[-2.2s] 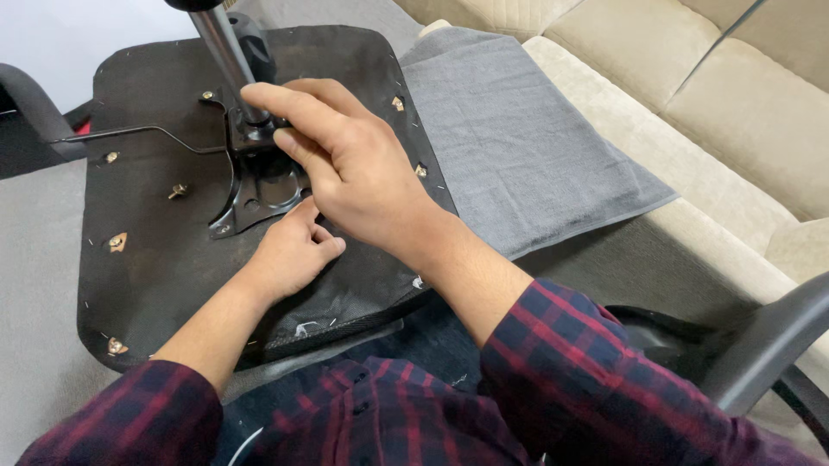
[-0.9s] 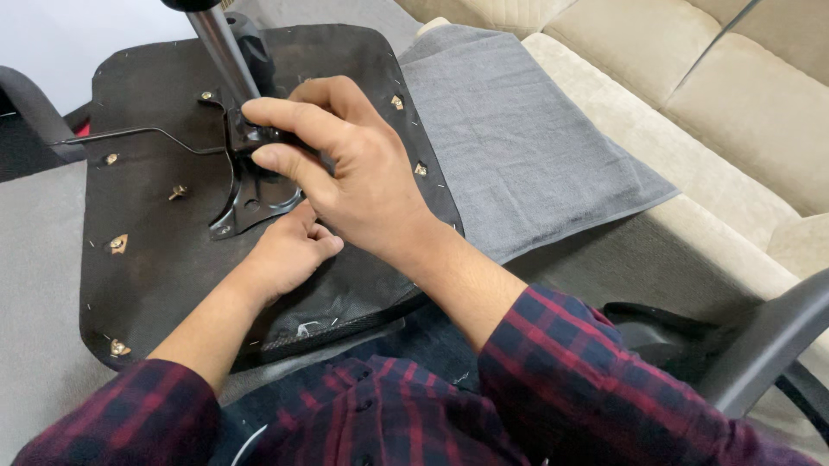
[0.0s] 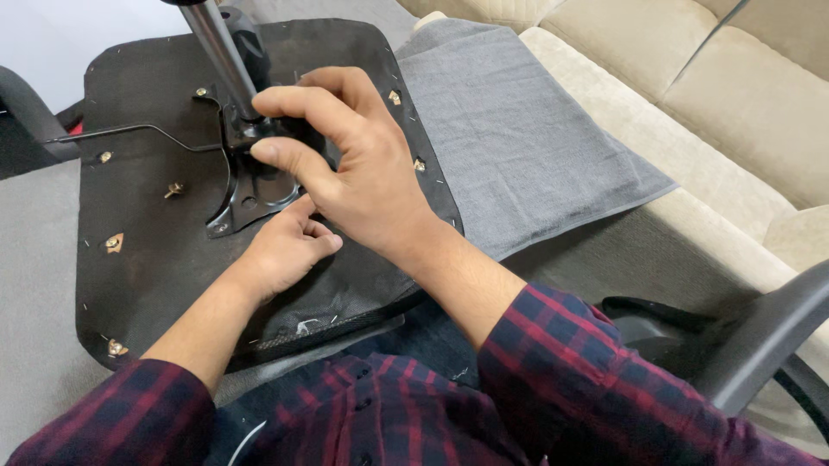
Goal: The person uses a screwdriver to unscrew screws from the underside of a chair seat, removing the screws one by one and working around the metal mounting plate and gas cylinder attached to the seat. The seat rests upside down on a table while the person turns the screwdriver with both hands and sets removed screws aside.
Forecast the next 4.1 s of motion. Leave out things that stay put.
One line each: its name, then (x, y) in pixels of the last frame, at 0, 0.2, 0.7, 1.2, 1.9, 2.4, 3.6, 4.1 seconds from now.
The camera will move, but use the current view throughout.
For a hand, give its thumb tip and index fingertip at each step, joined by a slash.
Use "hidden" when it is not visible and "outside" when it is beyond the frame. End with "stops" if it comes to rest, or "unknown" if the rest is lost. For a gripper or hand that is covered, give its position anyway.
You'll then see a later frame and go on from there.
black-handled screwdriver: (302, 135) (295, 131) (280, 123) (279, 121) (290, 119) (297, 118) (313, 153) (315, 135)
left hand: (338, 243)/(343, 203) (339, 241)/(343, 217) (341, 239)/(337, 221) (344, 234)/(339, 213) (349, 232)/(348, 197) (344, 233)/(342, 201) (349, 225)/(352, 196) (342, 232)/(340, 209)
right hand: (270, 153)/(268, 106) (288, 128)/(262, 97) (287, 134)/(256, 93) (278, 133)/(259, 104) (275, 140)/(262, 113) (296, 124)/(282, 97) (273, 159)/(269, 123) (287, 143)/(286, 103)

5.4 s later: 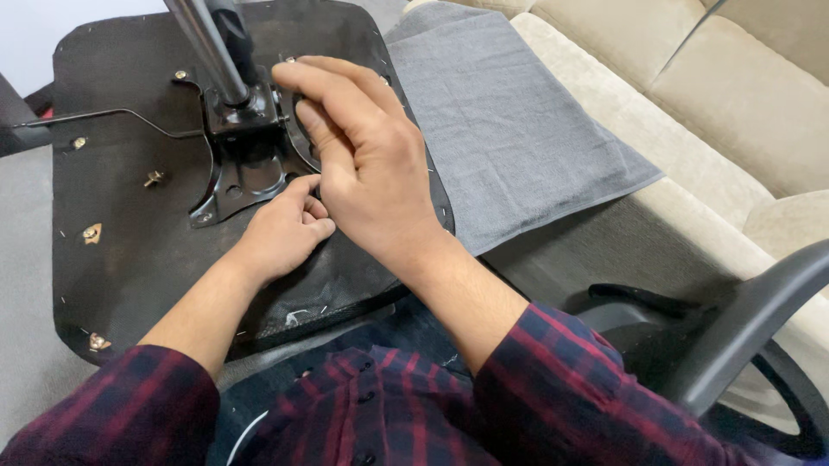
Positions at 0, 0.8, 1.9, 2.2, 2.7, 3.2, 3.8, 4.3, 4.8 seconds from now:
black-handled screwdriver: (295, 105) (310, 124) (296, 104) (300, 116) (283, 101) (296, 103) (299, 139) (301, 126) (297, 129)
left hand: (329, 226)/(324, 182) (331, 226)/(332, 192) (331, 225)/(323, 175) (333, 222)/(330, 186) (330, 219)/(327, 184) (331, 215)/(332, 185) (339, 208)/(342, 183) (334, 218)/(328, 184) (334, 222)/(326, 181)
right hand: (302, 109)/(284, 72) (271, 120)/(264, 98) (287, 114)/(271, 83) (273, 121)/(265, 87) (274, 112)/(262, 78) (269, 115)/(265, 77) (258, 141)/(250, 95) (270, 130)/(267, 95) (280, 124)/(258, 92)

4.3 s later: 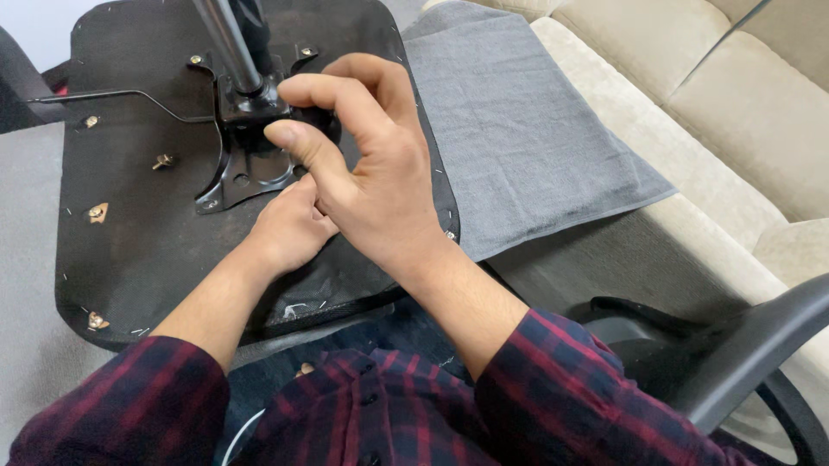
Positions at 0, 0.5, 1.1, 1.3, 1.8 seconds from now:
right hand: (292, 126)/(292, 91) (303, 121)/(284, 88) (305, 122)/(268, 81) (269, 133)/(264, 80) (282, 125)/(280, 71)

